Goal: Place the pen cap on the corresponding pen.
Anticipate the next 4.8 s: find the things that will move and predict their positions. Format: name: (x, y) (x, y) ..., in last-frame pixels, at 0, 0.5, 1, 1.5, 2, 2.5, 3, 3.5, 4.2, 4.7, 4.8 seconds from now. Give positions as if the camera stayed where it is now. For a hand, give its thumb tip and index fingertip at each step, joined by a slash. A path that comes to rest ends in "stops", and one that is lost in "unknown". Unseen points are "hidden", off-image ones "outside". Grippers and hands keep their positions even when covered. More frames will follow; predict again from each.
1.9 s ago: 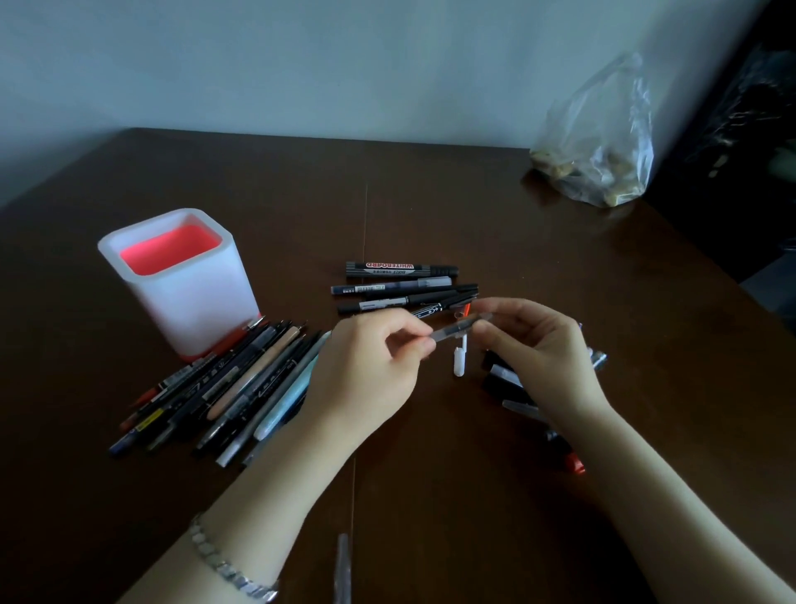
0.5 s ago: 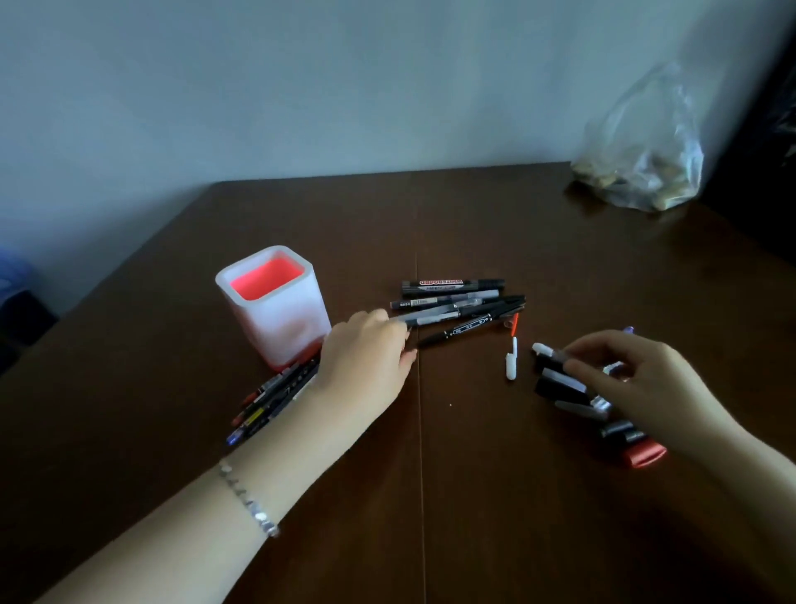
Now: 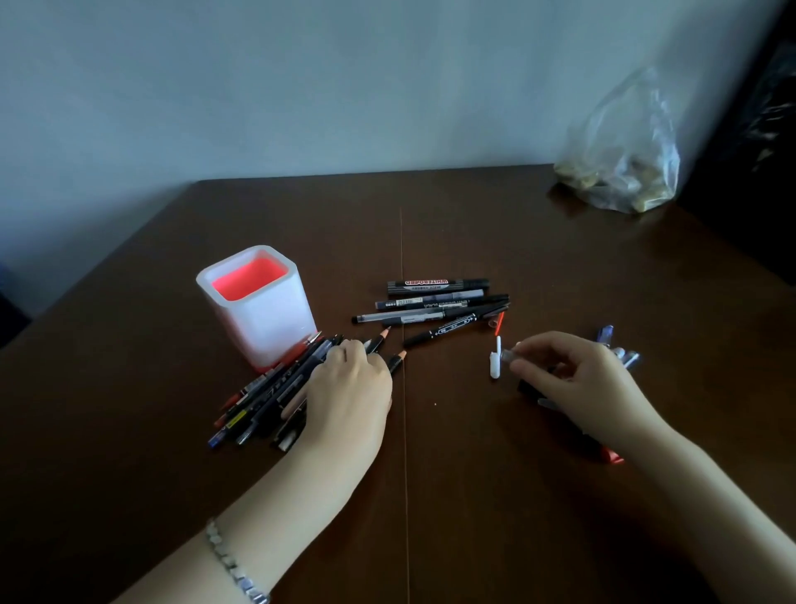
black pencil: (368, 387) (385, 365) (420, 342) (425, 349) (431, 345) (470, 301) (455, 293) (445, 287) stops
clear pencil cap: (512, 357) (505, 350) (496, 317) (487, 328) (488, 323) (531, 292) (504, 284) (491, 284) stops
mint green pen: hidden hidden hidden (392, 434) (430, 463) (430, 463) (435, 487) (412, 399) (391, 408) (376, 414) (376, 414)
dark translucent gel pen: hidden hidden hidden (402, 442) (446, 468) (446, 468) (474, 487) (423, 401) (431, 362) (448, 375) (446, 377)
long clear pen cap: hidden hidden hidden hidden hidden hidden hidden (613, 371) (620, 365) (543, 322) (534, 323)
left hand: (377, 371)/(364, 359) (401, 344)/(390, 335) (433, 343)/(433, 329) (433, 350)/(435, 338) (438, 347)/(437, 333) (522, 390)/(487, 352) (504, 441)/(477, 417) (451, 383)/(445, 370) (439, 364)/(429, 367) (455, 382)/(462, 365) (457, 383)/(464, 367)
right hand: (508, 363)/(510, 354) (498, 349)/(494, 341) (503, 303)/(488, 313) (493, 311)/(477, 316) (493, 310)/(472, 316) (535, 285)/(519, 284) (510, 279)/(499, 273) (562, 300)/(549, 295) (617, 366)/(603, 356) (557, 304)/(542, 309) (552, 298)/(529, 312)

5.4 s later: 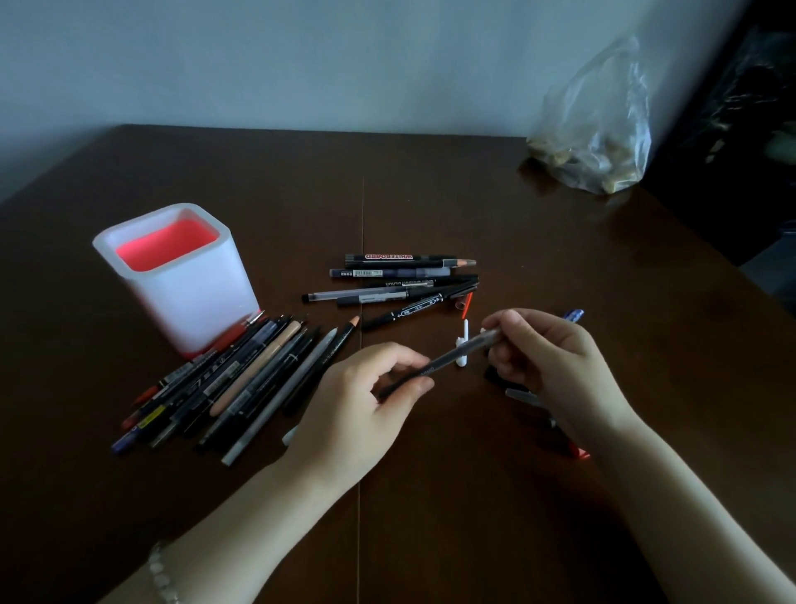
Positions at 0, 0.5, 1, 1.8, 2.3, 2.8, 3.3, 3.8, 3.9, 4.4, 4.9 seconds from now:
mint green pen: (327, 417) (327, 417) (327, 417) (327, 417) (327, 417) (327, 417) (327, 417) (343, 394) (346, 396) (398, 376) (380, 362)
dark translucent gel pen: (429, 369) (441, 366) (414, 359) (431, 370) (423, 365) (425, 370) (437, 372) (487, 266) (447, 260) (397, 298) (397, 298)
long clear pen cap: (490, 338) (505, 339) (600, 313) hidden hidden hidden hidden hidden hidden hidden hidden
clear pen cap with clip: (557, 386) (557, 386) (557, 386) (564, 382) (536, 328) (497, 327) (479, 349) (552, 265) (502, 249) hidden hidden
left hand: (432, 379)/(437, 363) (437, 369)/(451, 356) (419, 364)/(422, 346) (433, 379)/(441, 359) (429, 371)/(434, 353) (440, 374)/(443, 356) (432, 377)/(442, 365) (398, 369)/(379, 344) (394, 368)/(380, 349) (422, 390)/(417, 375) (404, 351)/(400, 337)
right hand: (500, 314)/(475, 331) (516, 312)/(500, 329) (619, 287)/(604, 295) (536, 391)/(534, 386) (532, 306)/(533, 286) (513, 313)/(510, 300) (490, 351)/(478, 333) (561, 252)/(558, 249) (508, 238)/(506, 236) (550, 317)/(538, 314) (478, 322)/(480, 317)

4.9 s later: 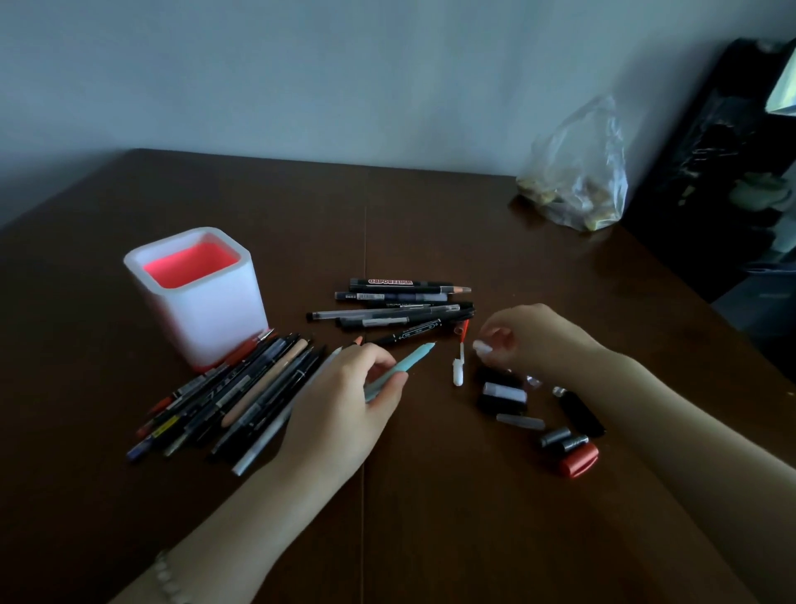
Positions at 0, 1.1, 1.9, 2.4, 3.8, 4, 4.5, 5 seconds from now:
mint green pen: (386, 379) (409, 372) (409, 293) (409, 301) stops
translucent cap with white tip: (490, 352) (454, 344) (443, 285) (443, 298) stops
black pencil: (326, 380) (326, 380) (334, 378) (343, 381) (400, 360) (397, 360) (404, 361) (441, 260)
clear pencil cap: (520, 421) (520, 421) (520, 421) (520, 421) (476, 316) (476, 316) (447, 335) (482, 249)
white gel pen: (287, 412) (287, 412) (301, 394) (321, 399) (358, 367) (355, 369) (362, 367) (354, 376)
left hand: (407, 370)/(403, 357) (425, 378)/(422, 364) (344, 366)/(333, 345) (354, 369)/(343, 364) (402, 370)/(390, 367) (397, 369)/(386, 367) (404, 369)/(398, 368) (382, 370)/(404, 354)
right hand: (474, 345)/(475, 341) (452, 348)/(439, 339) (444, 271)/(456, 266) (541, 356)/(534, 347) (482, 310)/(474, 309) (484, 312)/(474, 311) (454, 339)/(441, 332) (485, 245)/(482, 243)

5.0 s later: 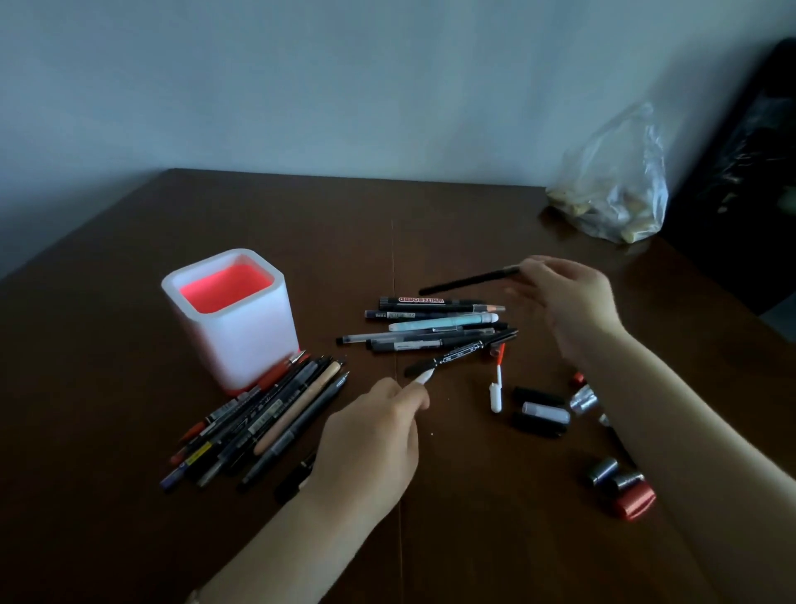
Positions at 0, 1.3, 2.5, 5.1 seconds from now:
black pencil: (475, 279) (439, 317) stops
clear pencil cap: (520, 268) (488, 310) stops
white gel pen: (389, 403) (411, 399) (428, 311) (400, 339)
white pen cap with clip: (495, 395) (457, 382) (475, 306) (452, 343)
black marker pen: (321, 431) (321, 431) (340, 423) (506, 342)
left hand: (418, 397)/(440, 380) (437, 406)/(446, 381) (376, 383)/(366, 360) (410, 378)/(410, 348)
right hand: (523, 264)/(520, 261) (476, 377)/(467, 366) (490, 296)/(480, 286) (568, 337)/(553, 325)

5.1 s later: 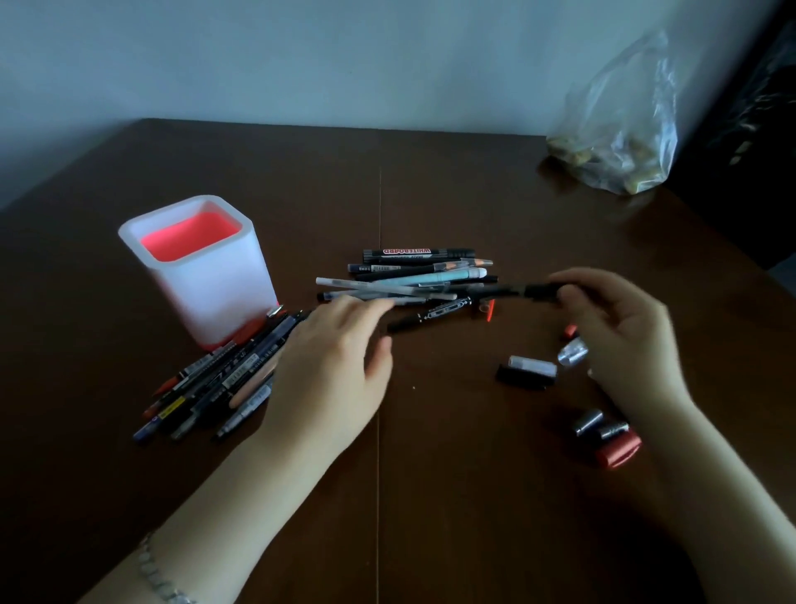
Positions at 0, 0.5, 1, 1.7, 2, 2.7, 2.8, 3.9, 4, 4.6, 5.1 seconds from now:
black marker pen: (491, 293) (436, 284) stops
black marker cap: (550, 291) (477, 283) stops
grey pen with barcode label: (264, 391) (290, 387) (314, 383) (389, 368) (395, 352) (426, 336) (433, 336) (409, 339) (409, 338) (396, 322) (387, 323)
frosted white cap: (532, 366) (532, 366) (532, 366) (533, 312) (522, 308) (565, 356) (521, 358) stops
dark grey pen cap: hidden hidden hidden hidden hidden hidden hidden (551, 384) (550, 381) (495, 322) (477, 324)
right hand: (557, 286)/(541, 273) (501, 257)/(500, 240) (544, 364)/(524, 355) (526, 308)/(525, 311) (518, 314)/(521, 281) (552, 356)/(547, 328) (572, 356)/(568, 335) (531, 377)/(527, 354) (527, 371)/(528, 353) (472, 291)/(457, 282) (476, 314)/(456, 297)

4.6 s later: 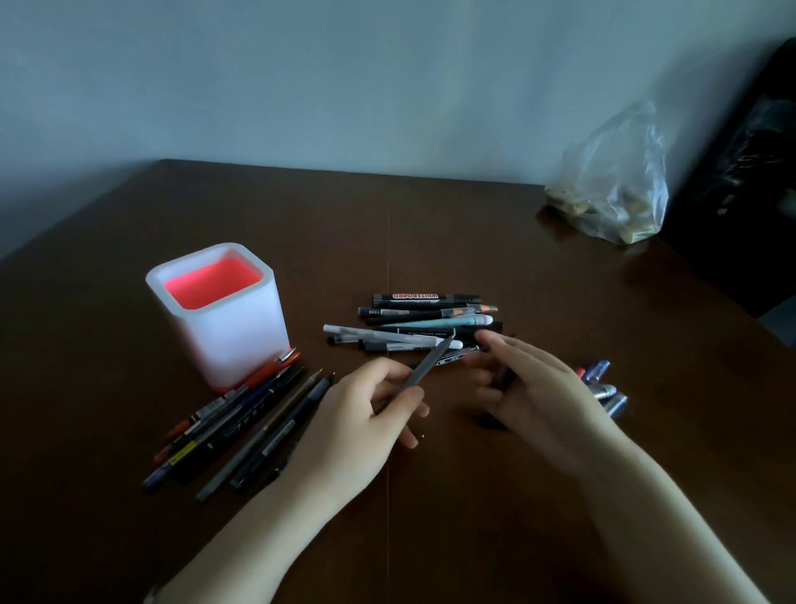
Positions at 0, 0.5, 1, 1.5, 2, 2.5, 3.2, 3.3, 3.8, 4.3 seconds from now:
grey pen with barcode label: (413, 377) (402, 379) (415, 380) (429, 386) (421, 393) (430, 396) (423, 402) (423, 397) (342, 339) (379, 355)
dark grey pen cap: (504, 372) (488, 376) (508, 371) (497, 366) (489, 381) (506, 374) (495, 384) (495, 379) (475, 374) (465, 377)
left hand: (420, 385)/(427, 379) (411, 385)/(417, 377) (421, 390)/(430, 370) (428, 400)/(437, 378) (424, 399)/(425, 380) (431, 400)/(453, 386) (435, 411)/(434, 387) (436, 406)/(438, 385) (337, 320)/(351, 321) (380, 342)/(389, 328)
right hand: (481, 341)/(467, 333) (486, 366)/(468, 350) (485, 360)/(475, 361) (490, 356)/(477, 354) (487, 377)/(471, 366) (508, 366)/(483, 352) (490, 377)/(472, 370) (487, 373)/(472, 369) (465, 376)/(461, 361) (462, 381)/(449, 365)

